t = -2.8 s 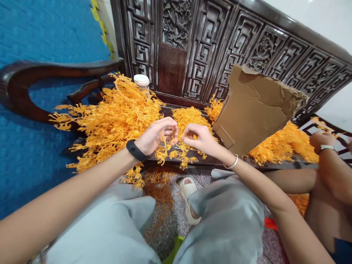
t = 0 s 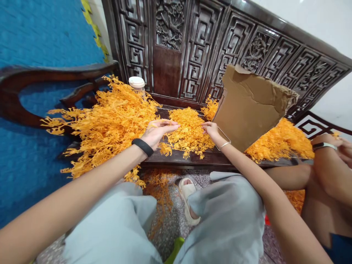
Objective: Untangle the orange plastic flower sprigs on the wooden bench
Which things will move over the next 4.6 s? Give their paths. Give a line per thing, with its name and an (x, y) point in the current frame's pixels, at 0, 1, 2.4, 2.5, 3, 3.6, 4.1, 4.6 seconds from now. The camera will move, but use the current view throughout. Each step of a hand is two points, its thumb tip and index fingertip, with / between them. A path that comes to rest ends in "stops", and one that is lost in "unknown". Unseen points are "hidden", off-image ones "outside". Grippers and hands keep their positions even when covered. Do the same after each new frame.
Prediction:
orange plastic flower sprig: (173, 144) (174, 151) (173, 142) (174, 142) (172, 136) (168, 132) (154, 137) (169, 151)
left hand: (180, 127)/(176, 125) (177, 129)/(174, 121) (175, 120)/(175, 123) (175, 119)/(175, 123) (171, 117)/(170, 119) (167, 114)/(165, 116) (157, 120)/(154, 120) (168, 121)/(169, 122)
right hand: (203, 125)/(200, 125) (178, 127)/(181, 128) (181, 123)/(183, 126) (182, 123)/(183, 125) (179, 118)/(179, 120) (174, 114)/(174, 117) (196, 115)/(194, 116) (202, 126)/(202, 125)

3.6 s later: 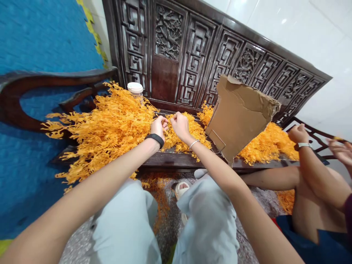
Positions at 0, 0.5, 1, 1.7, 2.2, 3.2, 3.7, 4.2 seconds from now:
orange plastic flower sprig: (167, 136) (154, 141) (168, 154) (174, 152) (175, 151) (175, 150) (174, 156) (168, 161)
left hand: (166, 119)/(164, 121) (156, 124)/(154, 125) (168, 125)/(168, 126) (169, 123)/(173, 126) (175, 128)/(175, 133) (176, 132)/(171, 136) (170, 131)/(174, 136) (170, 130)/(177, 131)
right hand: (173, 119)/(173, 121) (193, 120)/(191, 120) (199, 130)/(199, 129) (177, 139)/(179, 141) (177, 141)/(179, 142) (182, 135)/(183, 134) (196, 133)/(193, 129) (198, 130)/(194, 125)

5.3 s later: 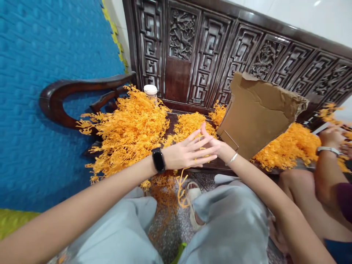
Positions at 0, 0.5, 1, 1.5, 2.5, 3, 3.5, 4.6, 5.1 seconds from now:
orange plastic flower sprig: (180, 150) (185, 128) (210, 117) (185, 126) (166, 148) (167, 143) (167, 140) (173, 143) (176, 140)
left hand: (199, 162)/(216, 160) (205, 165)/(220, 167) (190, 140)/(194, 127) (187, 122)/(186, 125) (179, 124)/(178, 134) unknown

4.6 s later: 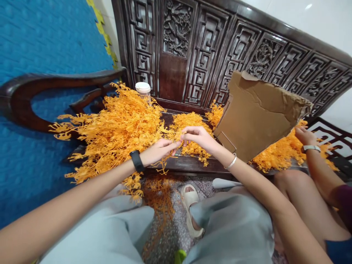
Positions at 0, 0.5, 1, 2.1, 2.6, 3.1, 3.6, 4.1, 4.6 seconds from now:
orange plastic flower sprig: (168, 149) (172, 145) (178, 147) (168, 181) (164, 174) (167, 171) (167, 164) (174, 159) (185, 152)
left hand: (181, 144)/(173, 156) (179, 144)/(168, 156) (184, 137)/(178, 146) (190, 164)/(177, 178) (181, 161)/(170, 174) (183, 160)/(174, 172) (181, 152)/(173, 164) (185, 142)/(179, 153) (188, 137)/(184, 144)
right hand: (181, 138)/(181, 138) (187, 135)/(187, 136) (190, 127)/(189, 128) (204, 126)/(204, 125) (199, 121)/(196, 125) (186, 139)/(186, 142) (194, 133)/(194, 138) (197, 125)/(197, 131) (195, 121)/(194, 126)

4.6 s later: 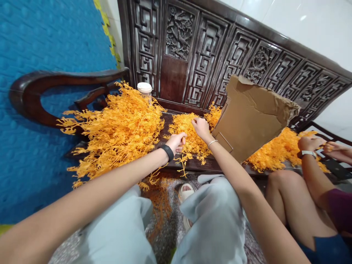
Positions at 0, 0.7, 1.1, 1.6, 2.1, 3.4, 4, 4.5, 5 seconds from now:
orange plastic flower sprig: (184, 150) (186, 137) (188, 144) (186, 149) (174, 150) (179, 151) (185, 139) (168, 142) (166, 145)
left hand: (187, 135)/(183, 142) (184, 128)/(180, 135) (190, 147)/(180, 160) (183, 155)/(173, 162) (174, 156)/(165, 162) (184, 148)/(174, 159) (188, 139)/(182, 149) (169, 144)/(160, 152) (167, 146)/(157, 154)
right hand: (194, 121)/(193, 125) (191, 111)/(190, 116) (210, 122)/(211, 119) (201, 126)/(199, 122) (189, 143)/(183, 141) (200, 131)/(200, 131) (205, 117)/(203, 117) (206, 129)/(203, 127) (180, 136)/(176, 129)

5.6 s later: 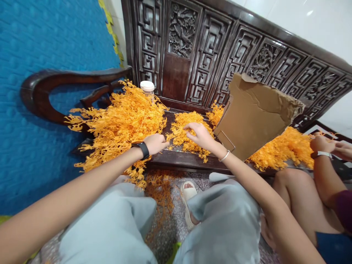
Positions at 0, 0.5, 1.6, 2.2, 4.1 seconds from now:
orange plastic flower sprig: (169, 142) (175, 143) (180, 149) (174, 143) (182, 156)
left hand: (170, 143)/(160, 151) (177, 140)/(167, 151) (182, 152)/(172, 161) (174, 146)/(168, 152) (181, 162)/(174, 165)
right hand: (187, 133)/(183, 131) (197, 127)/(195, 127) unknown

